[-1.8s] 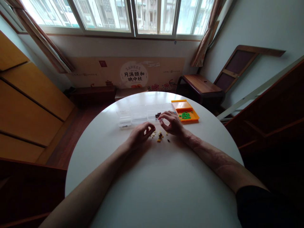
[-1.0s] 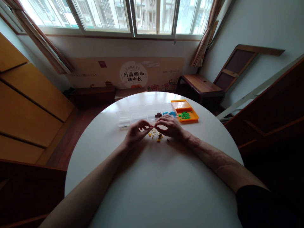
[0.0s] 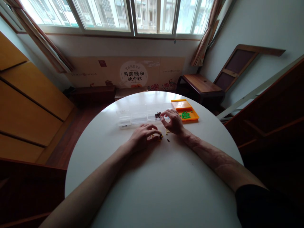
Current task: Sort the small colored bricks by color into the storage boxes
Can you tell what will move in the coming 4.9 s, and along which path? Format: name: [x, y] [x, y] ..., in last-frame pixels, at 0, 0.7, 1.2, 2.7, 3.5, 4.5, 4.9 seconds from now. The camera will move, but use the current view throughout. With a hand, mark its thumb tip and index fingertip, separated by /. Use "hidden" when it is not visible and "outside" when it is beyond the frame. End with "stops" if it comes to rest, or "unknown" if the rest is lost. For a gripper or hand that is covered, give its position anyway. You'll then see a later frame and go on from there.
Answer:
small dark brown brick: [161, 135] [159, 136] [157, 135] [162, 115] hidden hidden hidden
small dark brown brick: hidden hidden hidden hidden [157, 137] [154, 126] [162, 114]
left hand: [158, 137]/[160, 135] [158, 138]/[160, 138] [155, 135]/[156, 135] [157, 134]/[159, 132] [155, 136]/[157, 137] [153, 127]/[153, 127] [156, 132]/[157, 131]
right hand: [162, 117]/[161, 118] [161, 119]/[161, 120] [161, 119]/[160, 120] [162, 115]/[162, 116] [162, 118]/[160, 119] [156, 127]/[155, 127] [163, 115]/[162, 115]

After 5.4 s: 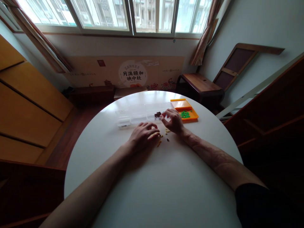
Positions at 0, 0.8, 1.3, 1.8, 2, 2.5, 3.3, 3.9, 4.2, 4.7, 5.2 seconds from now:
small dark brown brick: [159, 133] [156, 133] [154, 127] [156, 121] [160, 115] hidden hidden hidden hidden hidden hidden
small dark brown brick: [160, 136] [160, 136] [160, 136] [160, 136] [160, 136] [159, 135] [154, 125] [160, 115] hidden hidden hidden
oblong dark brown brick: [168, 139] [168, 139] [168, 139] [168, 139] [168, 139] [168, 139] [168, 139] [168, 139] [168, 139] [167, 140] [159, 120]
left hand: [157, 135]/[159, 134] [156, 132]/[155, 133] [153, 128]/[152, 128] [153, 128]/[152, 128] [157, 134]/[158, 132] [158, 135]/[158, 136] [153, 126]/[153, 127] [152, 126]/[151, 127] stops
right hand: [162, 116]/[163, 119] [160, 119]/[161, 121] [155, 129]/[156, 128] [158, 122]/[157, 123] [161, 115]/[161, 115] [161, 118]/[160, 119] [156, 128]/[155, 128] [162, 116]/[161, 117] [161, 121]/[161, 123] [169, 143]/[169, 140] [161, 122]/[160, 123]

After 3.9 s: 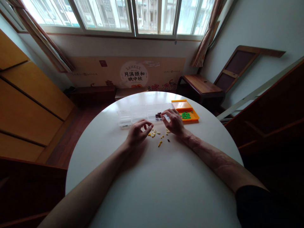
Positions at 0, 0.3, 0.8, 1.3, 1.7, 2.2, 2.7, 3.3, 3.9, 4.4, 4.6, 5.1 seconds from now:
oblong dark brown brick: [169, 141] [169, 141] [168, 141] [161, 121] hidden hidden hidden hidden hidden hidden hidden hidden
small yellow brick: hidden hidden hidden hidden hidden [149, 133] [140, 119] hidden hidden hidden hidden hidden
small yellow brick: hidden hidden hidden hidden hidden hidden hidden [151, 135] [143, 122] hidden hidden hidden
small yellow brick: hidden hidden hidden hidden hidden hidden hidden hidden hidden [151, 132] [151, 132] [145, 122]
left hand: [153, 126]/[152, 127] [152, 127]/[152, 128] [153, 126]/[152, 128] [151, 126]/[151, 128] [148, 130]/[148, 130] [149, 136]/[149, 136] [139, 119]/[138, 120] [150, 137]/[151, 136] [143, 122]/[142, 123] [145, 124]/[145, 124] [150, 132]/[151, 132] [144, 123]/[145, 124]
right hand: [163, 116]/[162, 117] [162, 122]/[162, 124] [169, 143]/[170, 140] [162, 123]/[161, 124] [161, 115]/[159, 114] [165, 124]/[162, 126] [163, 126]/[162, 128] stops

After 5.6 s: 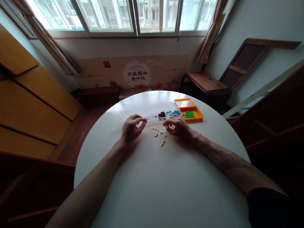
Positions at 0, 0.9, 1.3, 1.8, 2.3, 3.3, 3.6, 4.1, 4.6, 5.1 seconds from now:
small yellow brick: hidden [154, 131] [141, 117] hidden hidden hidden hidden hidden hidden hidden
oblong yellow brick: [162, 144] [162, 144] [162, 144] [162, 144] [162, 144] [162, 144] [162, 144] [160, 138] [142, 119] hidden
left hand: [147, 122]/[147, 122] [153, 131]/[154, 132] [140, 117]/[140, 118] [154, 136]/[155, 135] [156, 135]/[155, 136] [159, 141]/[155, 140] [162, 147]/[160, 144] [160, 137]/[159, 138] [142, 119]/[140, 121] [151, 125]/[150, 126]

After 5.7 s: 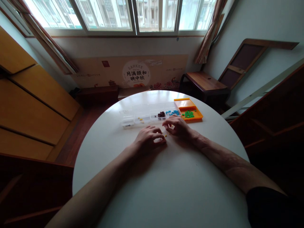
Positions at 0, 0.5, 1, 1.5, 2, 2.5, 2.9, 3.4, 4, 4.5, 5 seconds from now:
small yellow brick: [164, 139] [153, 126] [142, 118] hidden hidden hidden hidden hidden hidden hidden hidden
small yellow brick: hidden hidden hidden hidden [158, 133] [160, 129] [160, 130] [158, 129] [154, 126] stops
left hand: [165, 141]/[163, 140] [153, 125]/[152, 126] [141, 118]/[141, 120] [154, 131]/[153, 132] [158, 134]/[157, 134] [159, 131]/[160, 131] [160, 132]/[160, 132] [159, 130]/[158, 131] [154, 127]/[153, 128] stops
right hand: [166, 126]/[164, 128] [166, 126]/[164, 128] [166, 127]/[166, 130] [167, 136]/[166, 135] [165, 129]/[164, 131] [163, 129]/[162, 129] [162, 131]/[162, 131] [163, 131]/[163, 131] [166, 136]/[166, 137] [165, 136]/[166, 138] [166, 132]/[166, 134]

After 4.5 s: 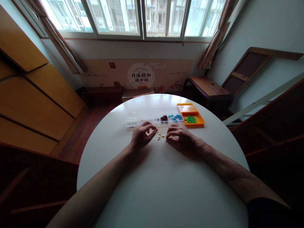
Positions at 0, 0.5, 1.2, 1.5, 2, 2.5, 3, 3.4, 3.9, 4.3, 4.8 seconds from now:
small yellow brick: [157, 129] [156, 128] [144, 121] hidden hidden hidden hidden hidden hidden hidden hidden
small yellow brick: hidden hidden hidden [163, 136] [162, 137] [165, 134] [163, 136] [161, 137] [155, 131] [145, 122] hidden
left hand: [157, 130]/[156, 131] [156, 128]/[155, 129] [143, 121]/[144, 122] [146, 123]/[146, 124] [160, 138]/[160, 137] [163, 135]/[162, 135] [163, 141]/[162, 139] [161, 141]/[162, 140] [155, 132]/[155, 132] [144, 122]/[144, 121] [152, 132]/[153, 132]
right hand: [168, 140]/[168, 142] [168, 136]/[168, 138] [168, 128]/[168, 130] [168, 128]/[168, 130] [165, 134]/[164, 134] [166, 134]/[166, 135] [164, 138]/[163, 138] [163, 140]/[163, 139] [165, 136]/[168, 135] [171, 126]/[174, 127] [168, 141]/[169, 141]

